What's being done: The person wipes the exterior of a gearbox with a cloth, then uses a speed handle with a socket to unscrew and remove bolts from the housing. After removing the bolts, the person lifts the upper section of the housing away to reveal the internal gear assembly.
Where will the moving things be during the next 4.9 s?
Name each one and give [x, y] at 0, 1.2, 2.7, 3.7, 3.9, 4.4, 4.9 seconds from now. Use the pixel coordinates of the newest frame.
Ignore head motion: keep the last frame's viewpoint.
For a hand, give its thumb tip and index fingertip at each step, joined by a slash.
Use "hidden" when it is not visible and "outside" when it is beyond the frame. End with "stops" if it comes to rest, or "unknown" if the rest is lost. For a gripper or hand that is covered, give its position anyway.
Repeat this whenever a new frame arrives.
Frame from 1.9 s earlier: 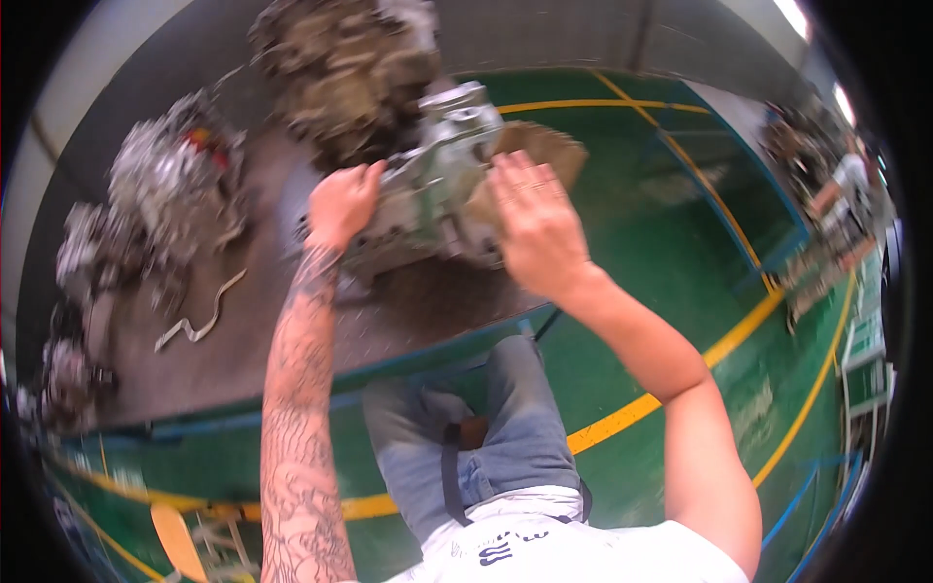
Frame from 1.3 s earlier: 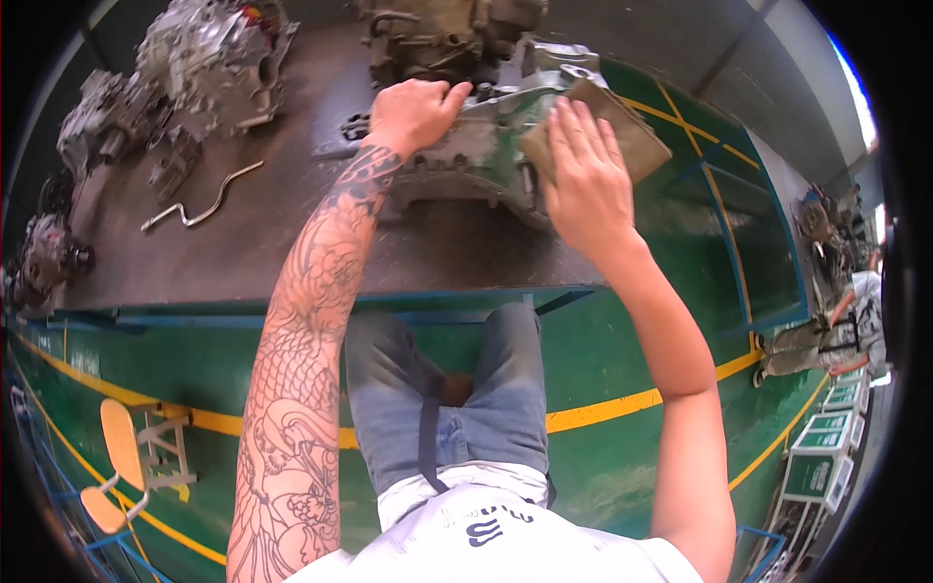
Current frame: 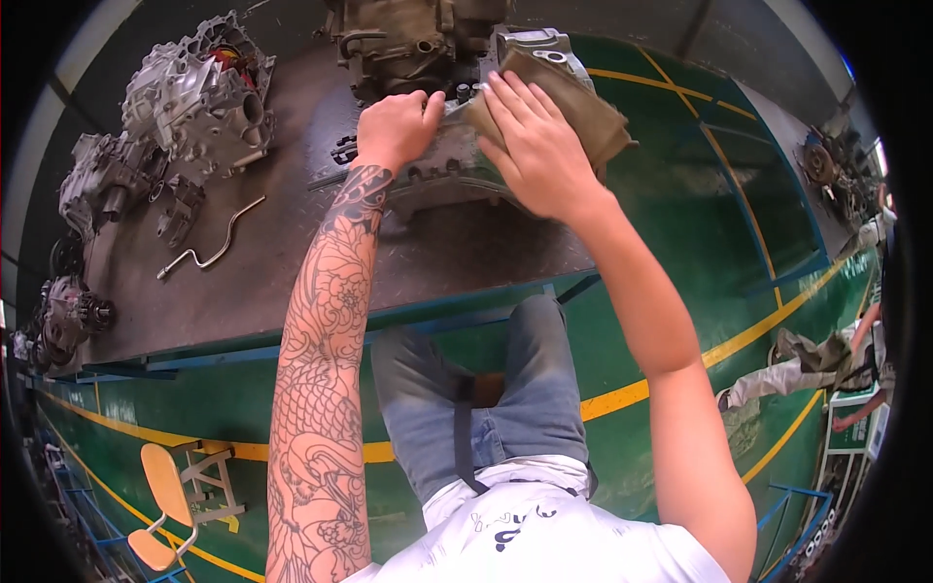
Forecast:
olive-brown cloth: [561, 117] [586, 127] [663, 209] [610, 142] [617, 137] [617, 132] [619, 127]
green-stained silver gearbox: [464, 153] [464, 153] [464, 153] [491, 142] [499, 141] stops
left hand: [439, 97]/[421, 111] [428, 100]/[421, 110] [436, 99]/[422, 108] [370, 177]/[352, 136] [375, 195]/[355, 134] [382, 198]/[365, 121] [383, 194]/[369, 118]
right hand: [487, 142]/[495, 91] [512, 148]/[520, 103] [697, 199]/[689, 180] [590, 138]/[581, 120] [606, 158]/[585, 129] [584, 166]/[576, 125] [590, 172]/[583, 117]

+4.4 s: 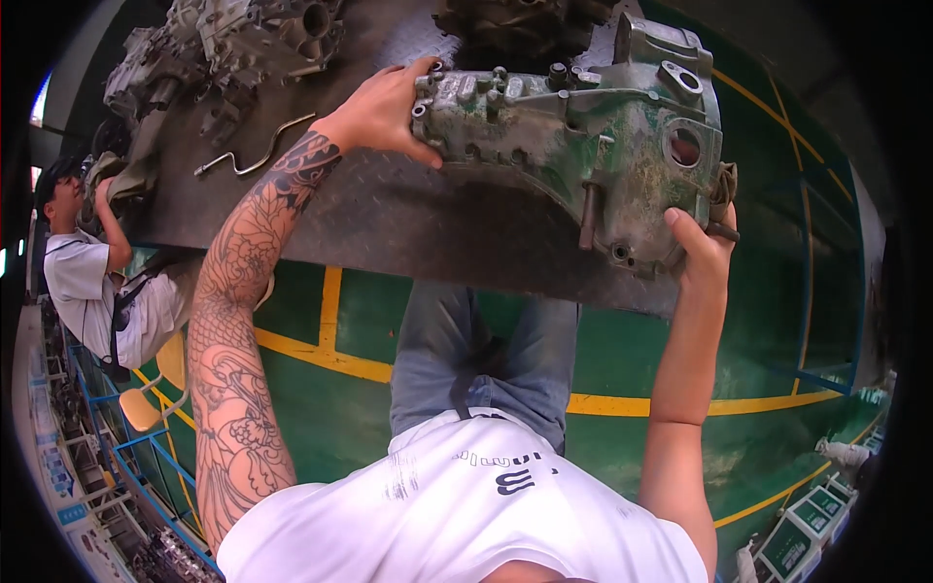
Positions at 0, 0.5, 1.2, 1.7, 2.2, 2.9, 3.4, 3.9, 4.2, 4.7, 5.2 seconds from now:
olive-brown cloth: [723, 192] [727, 187] [712, 282] [637, 358] [522, 381] [375, 291] [349, 99] [397, 125] [422, 113] [440, 103] [421, 118]
green-stained silver gearbox: [590, 146] [589, 144] [573, 138] stops
left hand: [435, 155]/[437, 63] [437, 152]/[442, 61] [393, 230]/[361, 189] [485, 361]/[486, 331] [495, 407]/[510, 370] [365, 285]/[367, 263] [362, 128]/[354, 121] [418, 139]/[406, 97] [430, 136]/[416, 102] [436, 132]/[422, 111] [435, 117]/[422, 105]
right hand: [670, 214]/[681, 157] [674, 224]/[693, 151] [736, 281]/[743, 243] [666, 375]/[657, 336] [552, 364]/[546, 353] [623, 346]/[618, 320] [640, 94]/[646, 43] [636, 91]/[647, 43] [639, 90]/[648, 44] stops

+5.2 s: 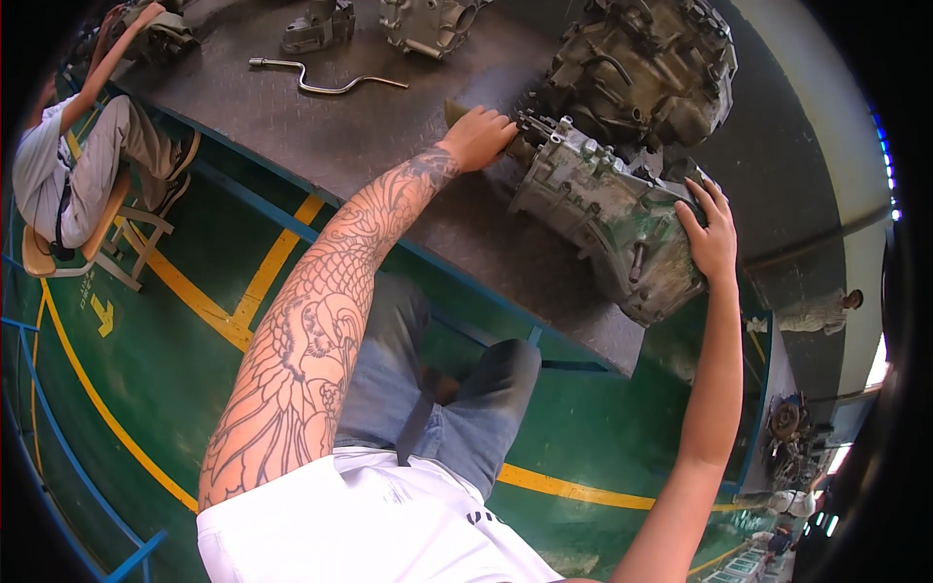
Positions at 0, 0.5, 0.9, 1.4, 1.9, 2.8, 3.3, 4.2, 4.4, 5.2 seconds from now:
olive-brown cloth: [499, 146] [512, 146] [505, 135] [500, 132] [497, 127] [592, 137] [620, 159] [614, 167] [593, 160] [516, 138]
left hand: [510, 151]/[507, 137] [492, 162]/[493, 142] [490, 146]/[492, 128] [485, 143]/[481, 128] [477, 141]/[469, 125] [564, 156]/[581, 123] [525, 158]/[571, 127] [539, 157]/[575, 137] [539, 161]/[571, 145] [437, 97]/[457, 99]
right hand: [680, 206]/[693, 181] [681, 206]/[693, 180] [681, 207]/[693, 183] [681, 207]/[692, 182] [677, 207]/[690, 182] [673, 205]/[688, 182] [662, 201]/[679, 181] [664, 202]/[681, 181] [669, 201]/[686, 182] [673, 202]/[687, 182]

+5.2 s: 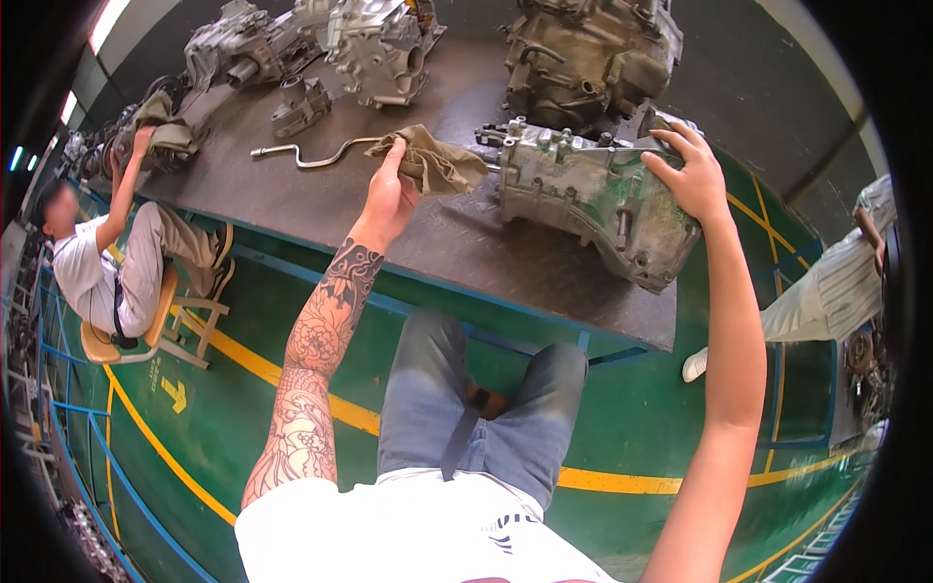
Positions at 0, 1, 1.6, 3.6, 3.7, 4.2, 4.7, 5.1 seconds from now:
olive-brown cloth: [434, 160] [444, 321] [402, 220] [468, 242] stops
chrome speed handle with socket: [321, 160] [321, 160] [321, 160] [551, 89] [547, 89] [525, 83] [513, 78] [524, 82]
left hand: [399, 144]/[418, 138] [421, 304]/[421, 286] [379, 201]/[386, 196] outside outside outside outside outside/[474, 6]

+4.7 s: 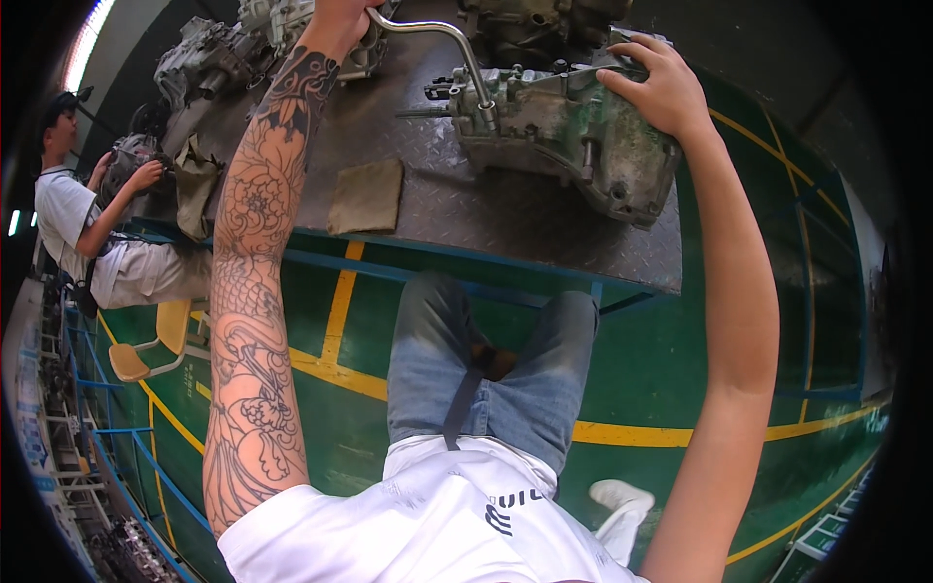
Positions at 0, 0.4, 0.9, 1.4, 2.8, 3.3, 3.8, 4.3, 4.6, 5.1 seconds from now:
chrome speed handle with socket: [426, 26] [434, 26] [473, 34] [437, 36] outside [488, 8] [415, 19] [388, 5] [393, 1] [562, 11]
left hand: outside outside outside outside/[452, 10] outside/[493, 26] outside/[502, 17] [416, 1]/[429, 8] [437, 2]/[471, 24] [481, 3]/[501, 32] [524, 40]/[518, 35]

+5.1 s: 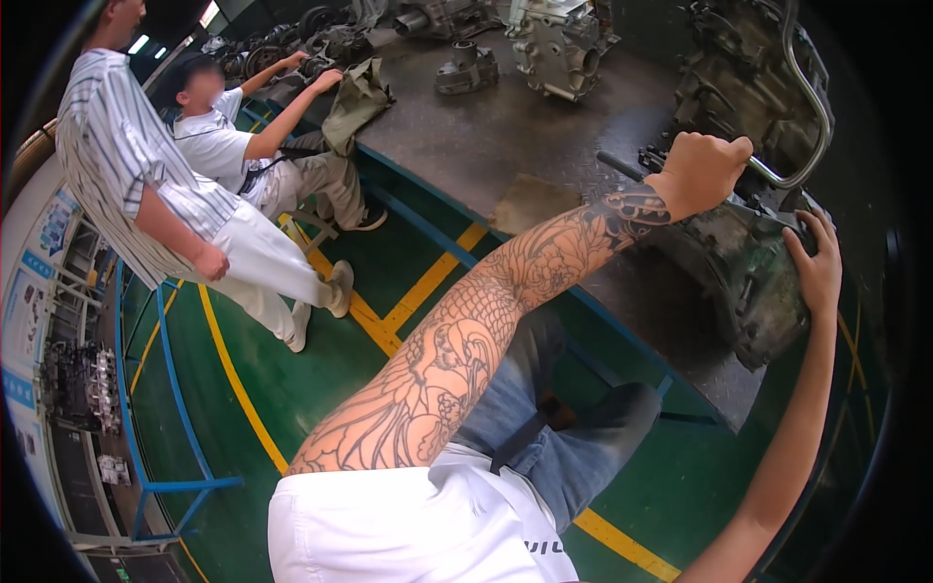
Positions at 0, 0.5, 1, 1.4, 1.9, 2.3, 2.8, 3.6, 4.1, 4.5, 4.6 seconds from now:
chrome speed handle with socket: [795, 175] [761, 138] [715, 145] [708, 140] [733, 130] [718, 118] [721, 125] [744, 134] [777, 176] [737, 134] [742, 135]
left hand: [742, 164]/[739, 157] [743, 156]/[720, 140] [725, 126]/[724, 166] [726, 127]/[725, 127] [741, 138]/[735, 141] [736, 124]/[746, 129] [744, 137]/[737, 164] [732, 145]/[732, 125] [775, 203]/[734, 215] [747, 147]/[729, 178] [751, 151]/[730, 181]
right hand: [795, 234]/[806, 215] [788, 230]/[803, 210] [784, 227]/[800, 206] [784, 228]/[800, 207] [784, 226]/[799, 205] [782, 226]/[798, 206] [782, 226]/[798, 207] [783, 227]/[799, 207] [781, 226]/[799, 207] [780, 227]/[800, 208] [790, 200]/[813, 173]

